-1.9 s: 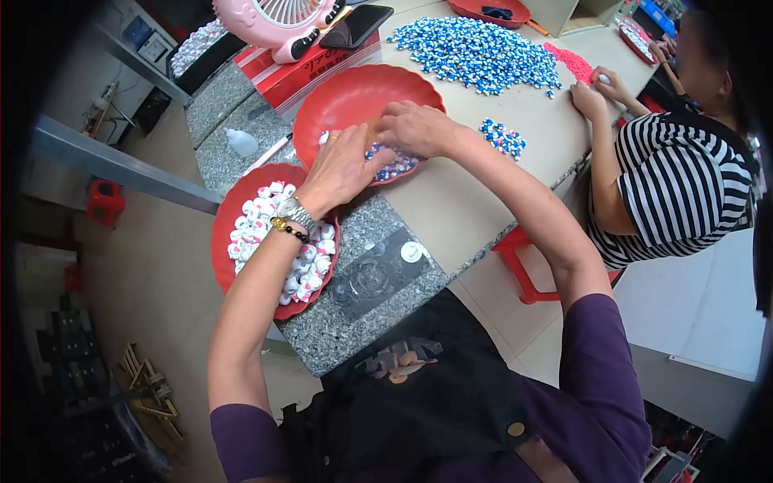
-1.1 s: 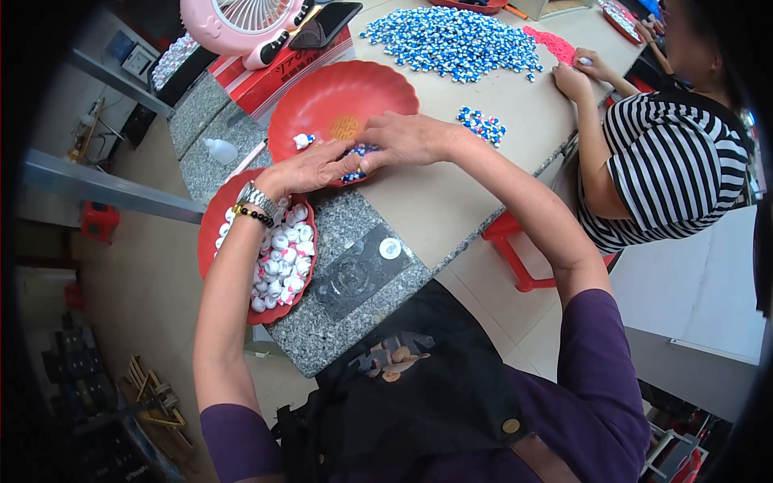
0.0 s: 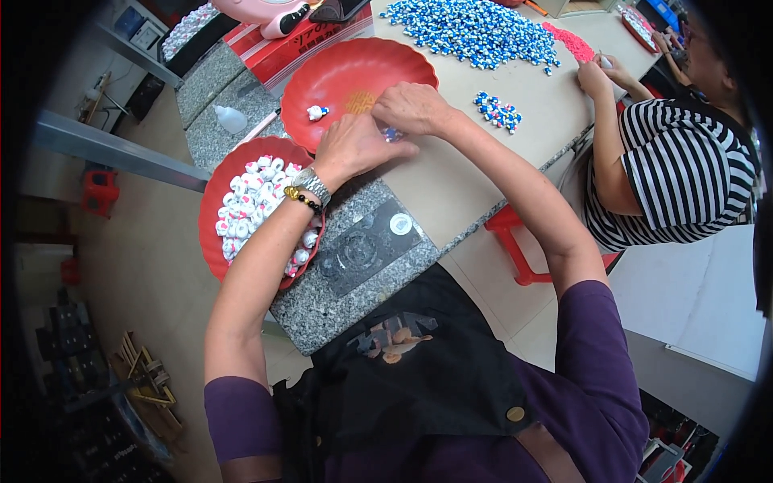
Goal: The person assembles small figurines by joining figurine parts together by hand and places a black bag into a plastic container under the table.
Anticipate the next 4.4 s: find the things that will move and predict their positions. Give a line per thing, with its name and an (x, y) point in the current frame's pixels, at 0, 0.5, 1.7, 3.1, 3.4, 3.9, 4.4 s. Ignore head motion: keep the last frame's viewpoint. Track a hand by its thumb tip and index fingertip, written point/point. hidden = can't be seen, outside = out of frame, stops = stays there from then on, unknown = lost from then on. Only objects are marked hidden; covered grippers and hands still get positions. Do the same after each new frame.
red scalloped plate with gold emblem: (359, 97) (359, 97) (359, 97) (367, 94) (370, 92) stops
handful of blue figurine bodies: (391, 133) (389, 129) (474, 108) (453, 170) (453, 170) (453, 170) (444, 156)
small bunch of blue figurine bodies: hidden (388, 134) (388, 134) hidden hidden (440, 153) (428, 142)
left hand: (408, 155)/(373, 137) (396, 123)/(375, 124) (467, 115)/(460, 109) (297, 105)/(293, 114) (290, 104)/(296, 110) (297, 101)/(300, 110) (277, 100)/(271, 104)
right hand: (380, 111)/(386, 115) (359, 99)/(359, 99) (476, 100)/(472, 103) (350, 152)/(355, 142) (369, 149)/(383, 143) (414, 134)/(422, 122) (436, 137)/(438, 122)

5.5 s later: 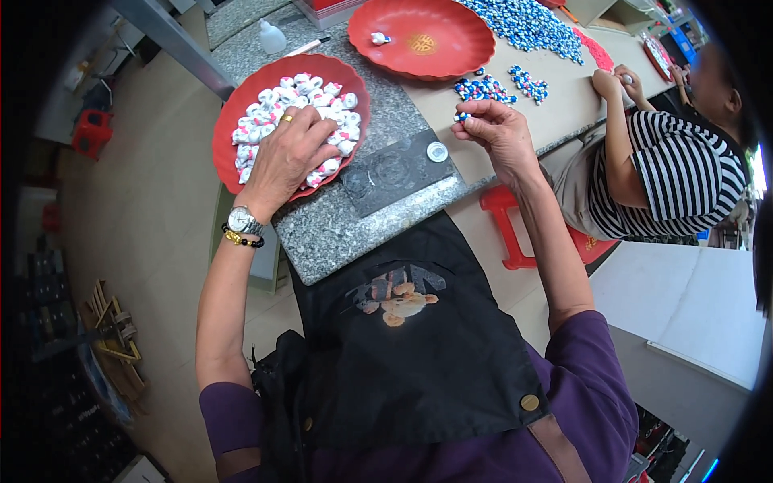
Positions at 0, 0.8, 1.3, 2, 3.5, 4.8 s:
white figurine head with pink bow: hidden (286, 88) (346, 179) (414, 195) (403, 181) (413, 167)
white figurine head with pink bow: hidden hidden (339, 201) hidden (393, 207) hidden
white figurine head with pink bow: hidden (282, 126) (333, 222) (398, 243) (388, 225) (403, 212)
white figurine head with pink bow: hidden hidden (339, 251) (393, 264) (392, 249) (402, 235)
small blue figurine body: (463, 117) (454, 136) (442, 146) (442, 146) (445, 138) (430, 160)
left hand: (334, 151)/(330, 129) (282, 85)/(290, 79) (331, 171)/(345, 173) (410, 190)/(423, 172) (393, 178)/(403, 172) (414, 172)/(412, 157)
right hand: (465, 118)/(460, 109) (459, 139)/(461, 132) (447, 151)/(448, 140) (446, 149)/(448, 141) (450, 142)/(451, 135) (433, 160)/(436, 155)

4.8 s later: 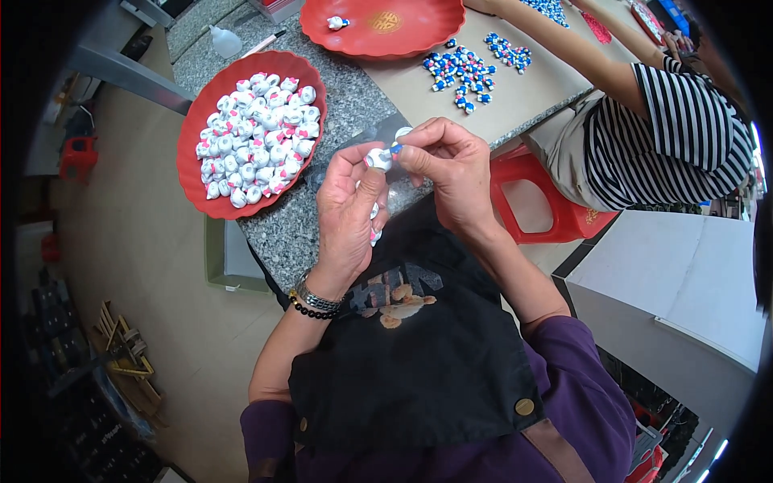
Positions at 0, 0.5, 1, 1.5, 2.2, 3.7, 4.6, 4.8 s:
assembled white and blue figurine: (337, 23) (337, 23) (337, 23) (337, 23) (337, 23) (351, 14) (377, 90) (377, 90)
white figurine head with pink bow: (379, 159) (380, 174) (389, 36) (375, 38) (379, 26) hidden hidden (343, 39)
white figurine head with pink bow: hidden hidden hidden (331, 177) (353, 180) (333, 194) stops
white figurine head with pink bow: (373, 210) (354, 202) (334, 194) (336, 213) (353, 217) (330, 230) (334, 236) (328, 231)
white figurine head with pink bow: (374, 235) (357, 227) (339, 219) (340, 250) (352, 254) (322, 258) (333, 271) (330, 267)
small blue figurine body: (395, 150) (391, 171) (397, 31) (391, 25) (386, 19) hidden hidden hidden
left hand: (379, 165)/(378, 148) (384, 183)/(377, 162) (337, 140)/(333, 120) (341, 178)/(345, 163) (350, 174)/(367, 168) (333, 189)/(352, 185) (315, 188)/(354, 181) (317, 185)/(345, 169)
right hand: (399, 150)/(402, 143) (395, 175)/(399, 170) (399, 33)/(402, 30) (381, 33)/(382, 28) (388, 21)/(392, 18) (349, 35)/(355, 18) (364, 26)/(353, 21) (384, 22)/(376, 10)

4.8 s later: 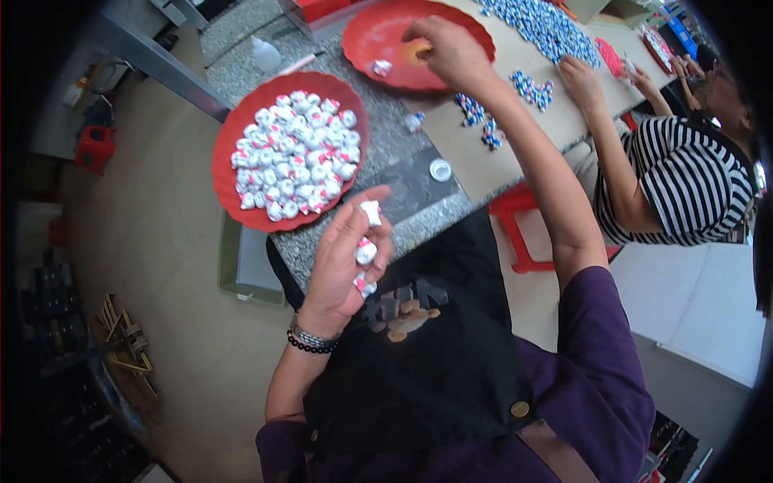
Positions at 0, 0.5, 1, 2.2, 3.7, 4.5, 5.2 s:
white figurine head with pink bow: (371, 213) (390, 200) (391, 208) (391, 197) (414, 200) (422, 180) (428, 179)
white figurine head with pink bow: (365, 251) (384, 242) (386, 245) (384, 240) (400, 238) (408, 227) (414, 218)
white figurine head with pink bow: (365, 285) (382, 281) (386, 282) (383, 278) (397, 270) (403, 259) (408, 249)
small blue figurine body: hidden (488, 137) (480, 149) (496, 151) (445, 167) (450, 159) (451, 166)
left hand: (360, 208)/(383, 194) (366, 194)/(406, 183) (376, 196)/(415, 190) (376, 193)/(407, 183) (405, 197)/(421, 191) (421, 181)/(425, 171) (425, 176)/(432, 174)
right hand: (421, 54)/(414, 42) (492, 145)/(498, 130) (486, 150)/(476, 136) (503, 144)/(490, 141) (453, 170)/(454, 162) (455, 161)/(454, 154) (457, 170)/(458, 158)

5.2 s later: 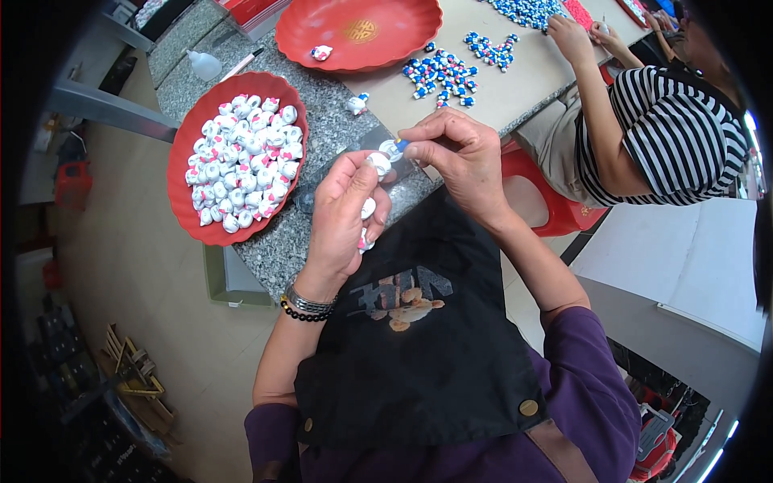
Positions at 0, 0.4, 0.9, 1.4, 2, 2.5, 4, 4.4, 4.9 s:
white figurine head with pink bow: (378, 163) (376, 159) (376, 160) (381, 172) (345, 87) (334, 62) stops
white figurine head with pink bow: (367, 208) (361, 202) (370, 204) (376, 214) (331, 190) (335, 177) (365, 174) (365, 178) (356, 180)
white figurine head with pink bow: (365, 243) (362, 243) (370, 242) (379, 250) (346, 230) (335, 253) (363, 259) stops
small blue figurine body: (401, 145) (403, 144) (394, 156) (393, 168) (364, 81) (325, 62) stops
small blue figurine body: hidden hidden hidden hidden hidden hidden (433, 121) (433, 127) (393, 150)
left hand: (371, 162)/(381, 157) (358, 157)/(376, 149) (354, 157)/(378, 159) (368, 166)/(380, 176) (312, 140)/(344, 133) (331, 175)/(345, 160) (352, 174)/(377, 159) (352, 173)/(381, 165) (349, 174)/(364, 169)
right hand: (407, 148)/(406, 136) (408, 149)/(410, 135) (400, 158)/(407, 145) (394, 171)/(403, 163) (353, 97)/(349, 74) (397, 41)/(401, 32) (440, 119)/(428, 113) (439, 126)/(427, 122) (400, 150)/(399, 141)

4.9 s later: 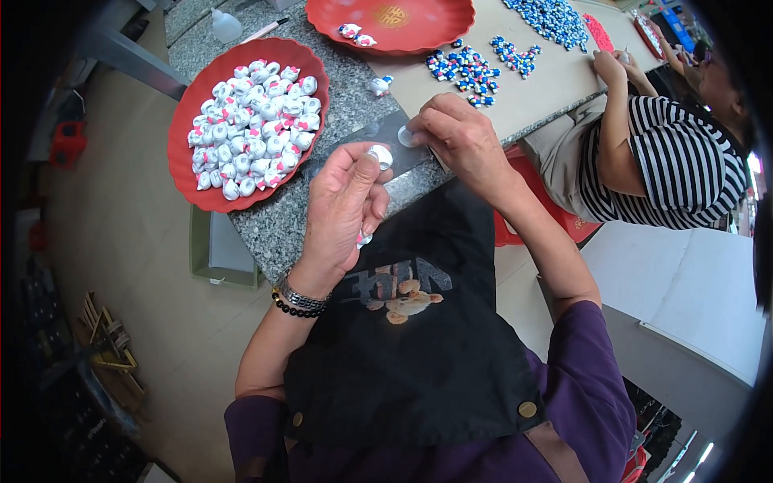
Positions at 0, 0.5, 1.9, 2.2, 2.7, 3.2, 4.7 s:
white figurine head with pink bow: (379, 157) (385, 148) (395, 24) (395, 35) stops
white figurine head with pink bow: (364, 239) hidden (341, 207) (332, 195) (362, 184) (373, 160) (382, 155)
small blue figurine body: (412, 135) (418, 126) (399, 23) hidden hidden hidden hidden
left hand: (368, 152)/(382, 150) (377, 146)/(385, 146) (286, 112)/(341, 120) (292, 134)/(328, 139) (358, 149)/(378, 141) (369, 148)/(383, 140) (353, 143)/(394, 144)
right hand: (418, 137)/(419, 128) (422, 126)/(422, 121) (396, 21)/(400, 18) (420, 23)/(426, 19) (467, 97)/(466, 88) (454, 104)/(446, 111) (446, 126)/(439, 116)

